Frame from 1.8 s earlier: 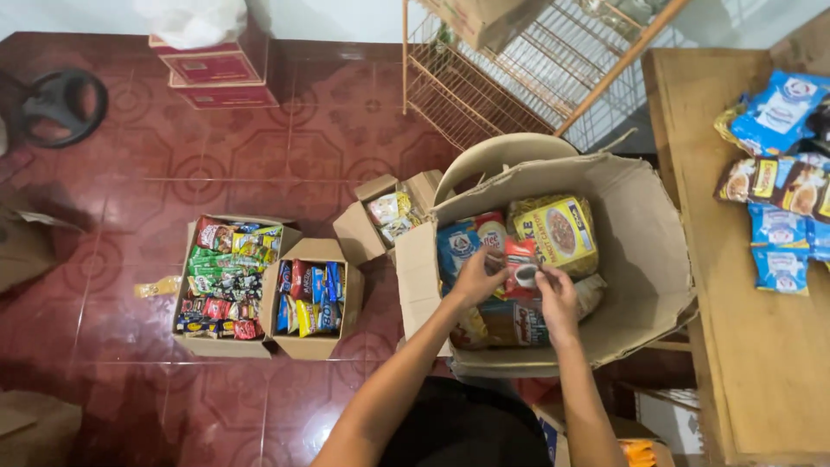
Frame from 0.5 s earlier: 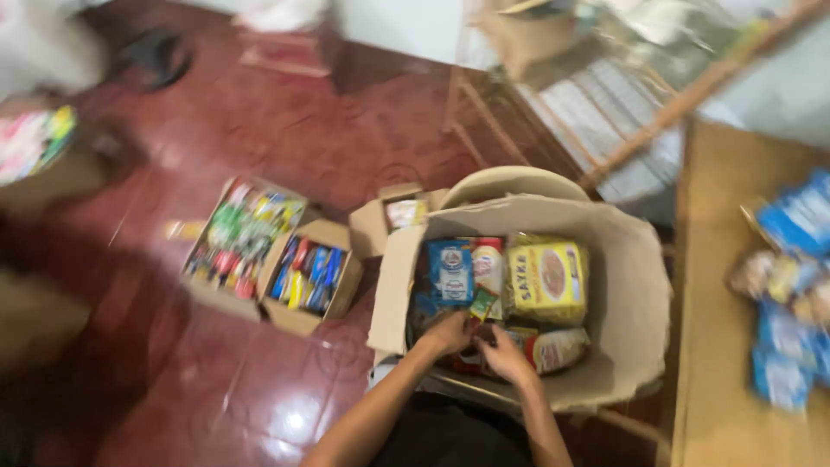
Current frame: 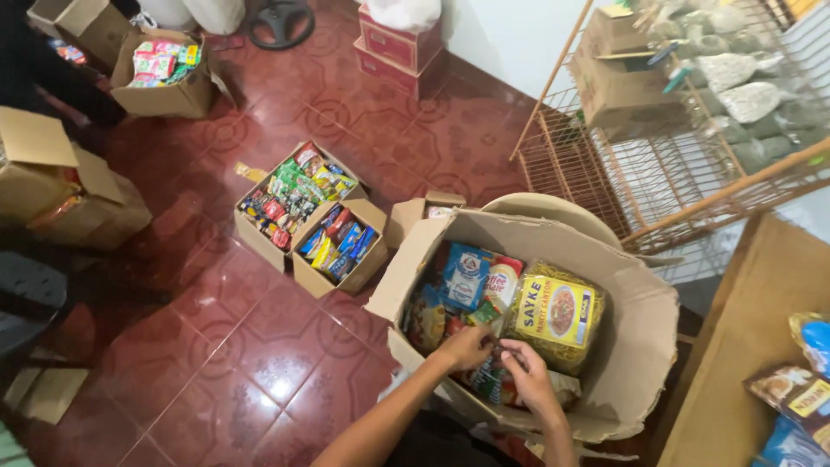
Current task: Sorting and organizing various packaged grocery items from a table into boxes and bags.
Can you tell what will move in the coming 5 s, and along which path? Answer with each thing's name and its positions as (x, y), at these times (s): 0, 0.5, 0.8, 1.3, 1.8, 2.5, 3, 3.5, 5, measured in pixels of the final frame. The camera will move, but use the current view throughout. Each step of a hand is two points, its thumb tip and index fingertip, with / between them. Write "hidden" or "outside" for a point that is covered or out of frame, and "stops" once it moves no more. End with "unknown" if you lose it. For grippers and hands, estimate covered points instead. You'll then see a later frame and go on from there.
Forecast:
strip of brown Energen sachets: (800, 398) (800, 398) (800, 398) (800, 398) (800, 398) (800, 398) (800, 398) (825, 415) outside
left hand: (491, 347)/(491, 342) (531, 364)/(533, 361) (576, 366)/(574, 365) (674, 389)/(670, 385) (755, 425)/(757, 419) (824, 446)/outside outside outside (829, 435)/outside
right hand: (504, 354)/(500, 344) (556, 367)/(551, 355) (594, 377)/(590, 365) (680, 396)/(678, 383) (734, 424)/(732, 411) outside outside outside outside

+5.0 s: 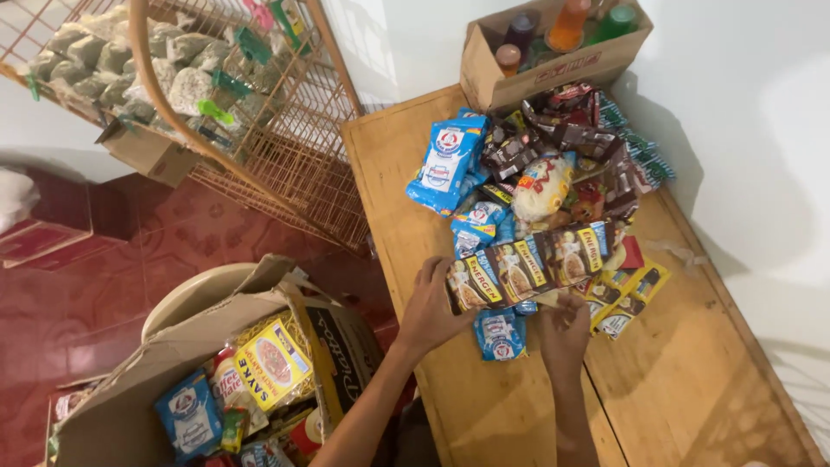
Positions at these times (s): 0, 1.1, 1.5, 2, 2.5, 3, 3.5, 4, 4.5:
strip of small blue Bear Brand milk sachets: (499, 322) (493, 369) (476, 366) (454, 379) (457, 373) (464, 398) (459, 413) (481, 368) (474, 377)
strip of brown Energen sachets: (532, 265) (536, 244) stops
left hand: (477, 312)/(451, 259) (488, 371)/(470, 359) (477, 373)/(468, 364) (454, 420)/(453, 364) (441, 373)/(452, 374) (459, 400)/(440, 350) (460, 426)/(454, 361) (440, 387)/(448, 343) (440, 359)/(460, 347)
right hand: (543, 309)/(562, 296) (506, 439)/(529, 403) (478, 416)/(495, 388) (462, 406)/(482, 367) (457, 382)/(474, 367) (461, 413)/(480, 386) (459, 439)/(497, 368) (483, 381)/(488, 353) (465, 399)/(474, 374)

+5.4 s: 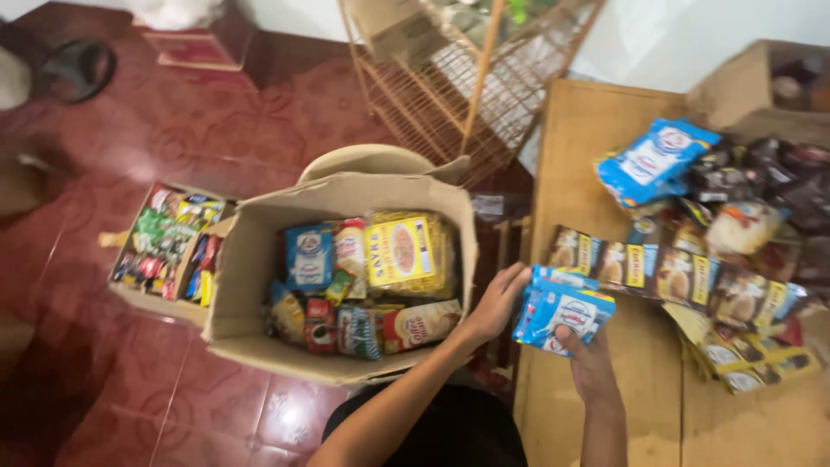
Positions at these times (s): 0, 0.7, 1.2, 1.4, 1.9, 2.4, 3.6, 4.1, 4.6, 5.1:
strip of small blue Bear Brand milk sachets: (563, 314) (398, 264) (386, 276) (394, 274) (424, 285) (427, 282) (426, 307) stops
strip of brown Energen sachets: (682, 278) (682, 278) (682, 278) (682, 278) (682, 278) (682, 278) (682, 278) (682, 278) (682, 278) (650, 278)
left hand: (527, 273)/(531, 282) (391, 259)/(390, 245) (393, 270)/(402, 260) (400, 265)/(414, 265) (421, 273)/(429, 287) (432, 293)/(414, 280) (427, 241)/(431, 247) (531, 274)/(532, 268) (605, 279)/(612, 270) (601, 274)/(611, 243)
right hand: (559, 325)/(572, 296) (404, 277)/(419, 248) (388, 283)/(406, 259) (389, 277)/(415, 265) (425, 281)/(429, 281) (426, 291)/(455, 260) (432, 260)/(440, 241) (527, 287)/(534, 275) (614, 302)/(630, 291) (619, 295)/(635, 280)

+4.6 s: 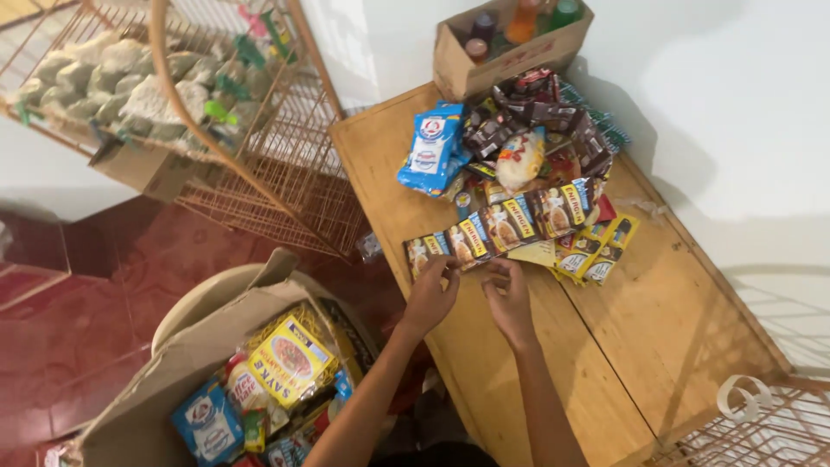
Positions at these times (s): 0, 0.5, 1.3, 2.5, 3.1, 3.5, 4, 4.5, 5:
strip of brown Energen sachets: (511, 223) (518, 230) (544, 261) (528, 315) (513, 329) (515, 355) (527, 340) (518, 369) (513, 383)
left hand: (457, 273)/(457, 262) (468, 259)/(460, 229) (510, 294)/(507, 285) (486, 368)/(503, 353) (494, 357)/(490, 322) (496, 390)/(498, 352) (468, 343)/(486, 330) (488, 360)/(497, 327) (480, 336)/(493, 335)
right hand: (486, 281)/(492, 262) (491, 268)/(496, 247) (537, 315)/(574, 291) (539, 387)/(548, 370) (519, 419)/(524, 388) (496, 406)/(529, 365) (512, 389)/(527, 363) (536, 400)/(530, 385) (515, 421)/(552, 389)

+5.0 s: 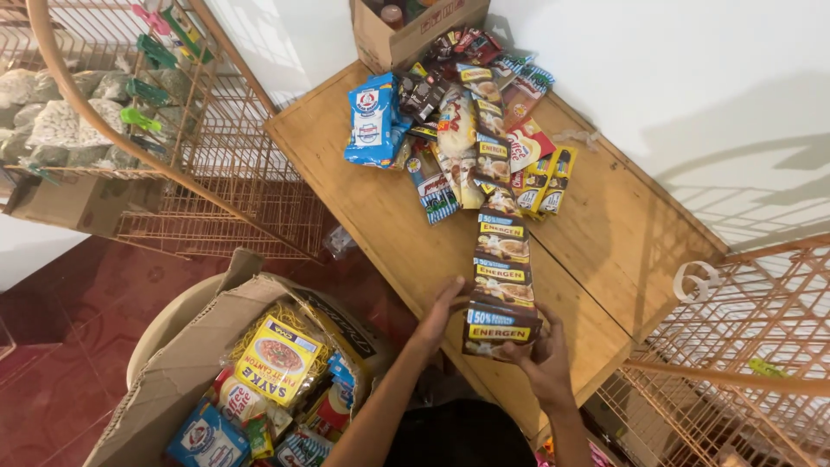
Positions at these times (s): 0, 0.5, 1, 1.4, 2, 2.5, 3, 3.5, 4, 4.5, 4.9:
strip of brown Energen sachets: (501, 318) (525, 297) (513, 299) (508, 318) (517, 305) (489, 317) (498, 333) (502, 310) (491, 292) stops
left hand: (461, 279)/(472, 278) (489, 277)/(505, 285) (495, 304)/(490, 289) (470, 263)/(481, 247) (502, 302)/(503, 295) (479, 308)/(472, 310) (489, 330)/(480, 298) (489, 308)/(477, 282) (483, 281)/(474, 277) (474, 275)/(462, 275) (478, 276)/(474, 269)
right hand: (509, 341)/(535, 306) (536, 317)/(560, 284) (526, 309)/(522, 299) (520, 333)/(540, 298) (532, 310)/(542, 292) (499, 322)/(506, 316) (510, 342)/(514, 324) (508, 320)/(519, 298) (500, 289)/(504, 283) (498, 283)/(517, 276) (504, 280)/(512, 273)

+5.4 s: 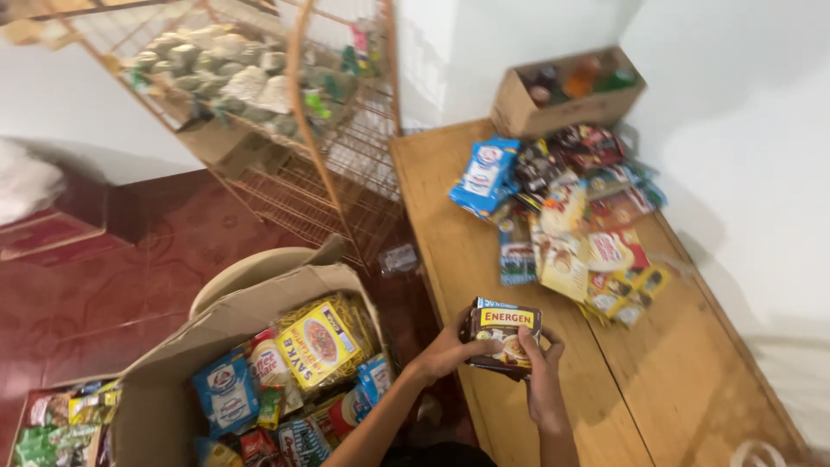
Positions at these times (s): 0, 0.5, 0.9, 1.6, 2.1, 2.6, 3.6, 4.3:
strip of brown Energen sachets: (503, 336) (394, 313) (294, 336) (285, 367) (349, 375) (383, 374) (371, 394) (370, 395)
left hand: (495, 348)/(477, 306) (371, 333)/(367, 300) (274, 355)/(272, 333) (267, 368)/(286, 356) (334, 369)/(341, 355) (375, 378)/(386, 373) (360, 419)/(343, 384) (356, 413)/(356, 404)
right hand: (528, 331)/(538, 329) (427, 317)/(431, 291) (322, 335)/(327, 307) (300, 366)/(309, 330) (360, 361)/(363, 345) (382, 358)/(381, 360) (375, 382)/(373, 364) (365, 394)/(372, 395)

